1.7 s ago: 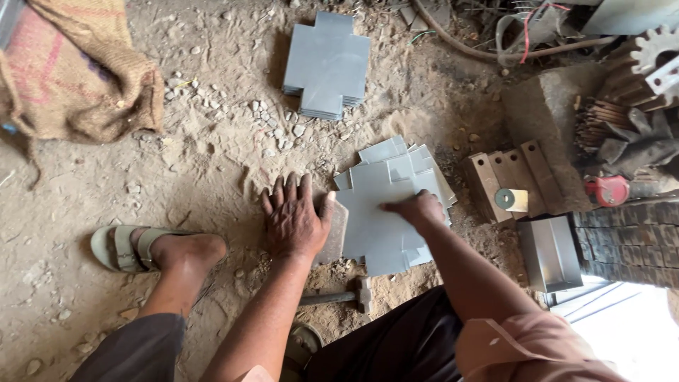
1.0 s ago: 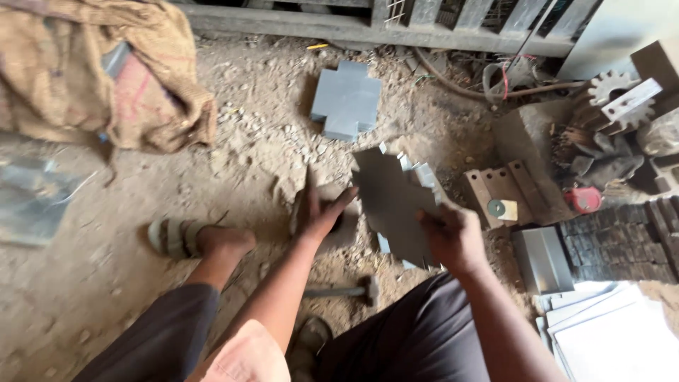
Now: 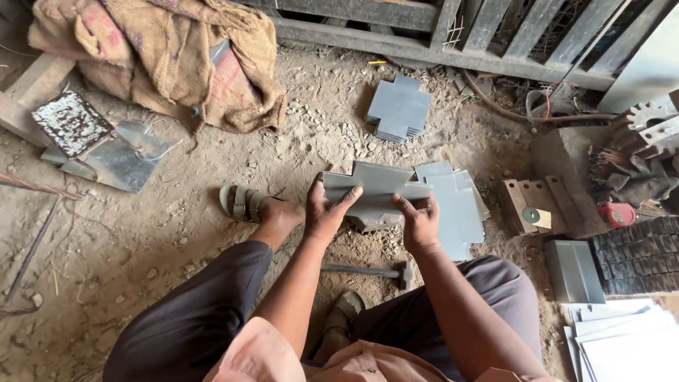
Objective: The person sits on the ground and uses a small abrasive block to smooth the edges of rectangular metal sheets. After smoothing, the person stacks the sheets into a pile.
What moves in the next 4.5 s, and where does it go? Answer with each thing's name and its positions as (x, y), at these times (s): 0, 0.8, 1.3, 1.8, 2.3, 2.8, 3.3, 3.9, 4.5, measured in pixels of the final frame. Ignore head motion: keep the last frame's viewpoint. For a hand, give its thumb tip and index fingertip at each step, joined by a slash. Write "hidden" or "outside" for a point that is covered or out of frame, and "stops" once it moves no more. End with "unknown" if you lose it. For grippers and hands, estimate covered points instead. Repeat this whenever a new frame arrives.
bunch of cross-shaped metal sheets: (377, 191) (387, 155) (413, 102) (390, 92) (386, 93) (386, 90) (400, 96) stops
bunch of cross-shaped metal sheets: (454, 212) (454, 212) (454, 212) (454, 212) (454, 212) (454, 212) (454, 212) (433, 211) (434, 218)
left hand: (360, 191)/(340, 169) (371, 157)/(348, 155) (391, 179)/(370, 158) (386, 172)/(365, 152) (385, 171)/(364, 150) (386, 171)/(364, 151) (387, 172)/(366, 153) (382, 182)/(362, 160) (385, 182)/(366, 161)
right hand: (396, 198)/(404, 187) (404, 181)/(420, 170) (434, 121)/(450, 116) (410, 105)/(422, 101) (406, 107)/(418, 102) (406, 105)/(415, 107) (451, 133)/(457, 138) (448, 220)/(486, 216) (447, 231)/(487, 231)

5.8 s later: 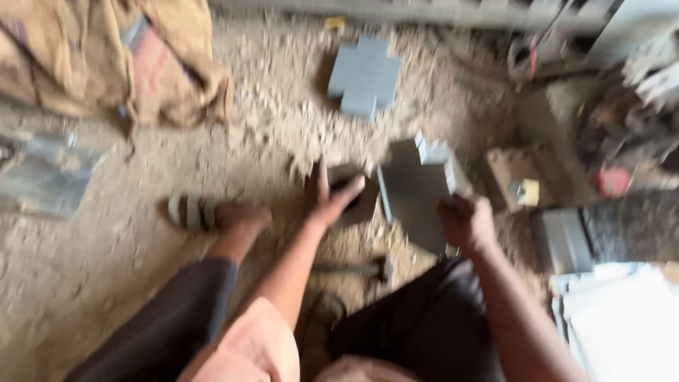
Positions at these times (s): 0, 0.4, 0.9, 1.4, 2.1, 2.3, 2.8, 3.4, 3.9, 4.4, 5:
bunch of cross-shaped metal sheets: (419, 196) (387, 178) (328, 193) (316, 212) (324, 186) (333, 176) (376, 88) (354, 23) (354, 29) (352, 25) (358, 33)
left hand: (362, 184)/(324, 152) (343, 154)/(317, 112) (320, 196)/(295, 172) (318, 198)/(275, 158) (323, 183)/(292, 159) (322, 175)/(296, 154) (368, 102)/(324, 106) (366, 133)/(340, 113) (363, 130)/(336, 113) (363, 126)/(335, 111) (355, 130)/(330, 112)
right hand: (441, 204)/(446, 203) (433, 161)/(436, 150) (370, 189)/(383, 192) (364, 189)/(377, 170) (362, 184)/(372, 168) (357, 181)/(372, 154) (416, 109)/(421, 118) (389, 37)/(396, 51) (386, 42)/(393, 54) (381, 44)/(398, 52) (436, 128)/(447, 134)

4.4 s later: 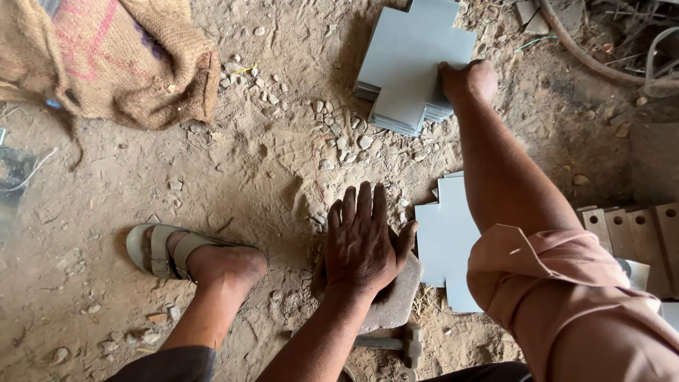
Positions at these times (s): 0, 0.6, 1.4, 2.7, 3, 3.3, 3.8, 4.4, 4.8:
bunch of cross-shaped metal sheets: (416, 59) (423, 72) stops
bunch of cross-shaped metal sheets: (446, 242) (446, 242) (464, 249) outside outside outside outside outside outside
left hand: (412, 223)/(373, 184) (399, 219)/(365, 178) (399, 219)/(364, 185) (442, 270)/(396, 171) (392, 374)/(352, 285) (335, 379)/(280, 304) outside/(273, 305) (322, 357)/(249, 291) (329, 369)/(264, 287)
right hand: (444, 64)/(465, 77) (500, 190)/(512, 196) (455, 243)/(535, 212) (548, 331)/(553, 322) (509, 378)/(518, 351) (425, 377)/(442, 332) (399, 377)/(417, 322) (396, 354)/(418, 307) (397, 368)/(430, 304)

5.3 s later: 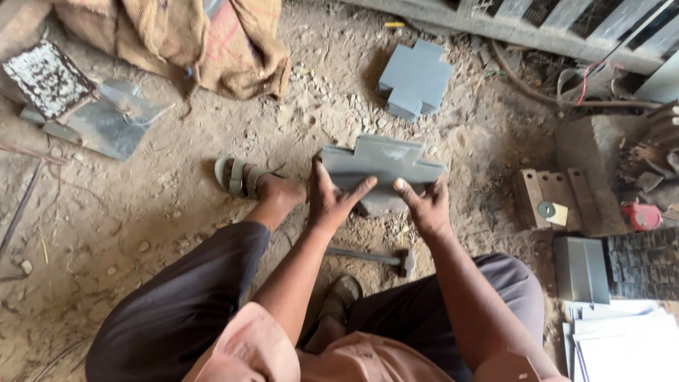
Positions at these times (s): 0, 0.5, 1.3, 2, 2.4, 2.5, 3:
bunch of cross-shaped metal sheets: (383, 168) (386, 175) (421, 109) (403, 72) (406, 70) (407, 69) (418, 55)
left hand: (372, 182)/(331, 149) (370, 186)/(335, 159) (384, 124)/(348, 123) (392, 147)/(371, 129) (394, 150)/(372, 132) (394, 150)/(373, 133) (402, 150)/(382, 126)
right hand: (399, 183)/(412, 168) (401, 185)/(412, 171) (446, 122)/(448, 133) (428, 77)/(433, 91) (428, 81)/(439, 92) (429, 82)/(441, 91) (453, 150)/(450, 147)

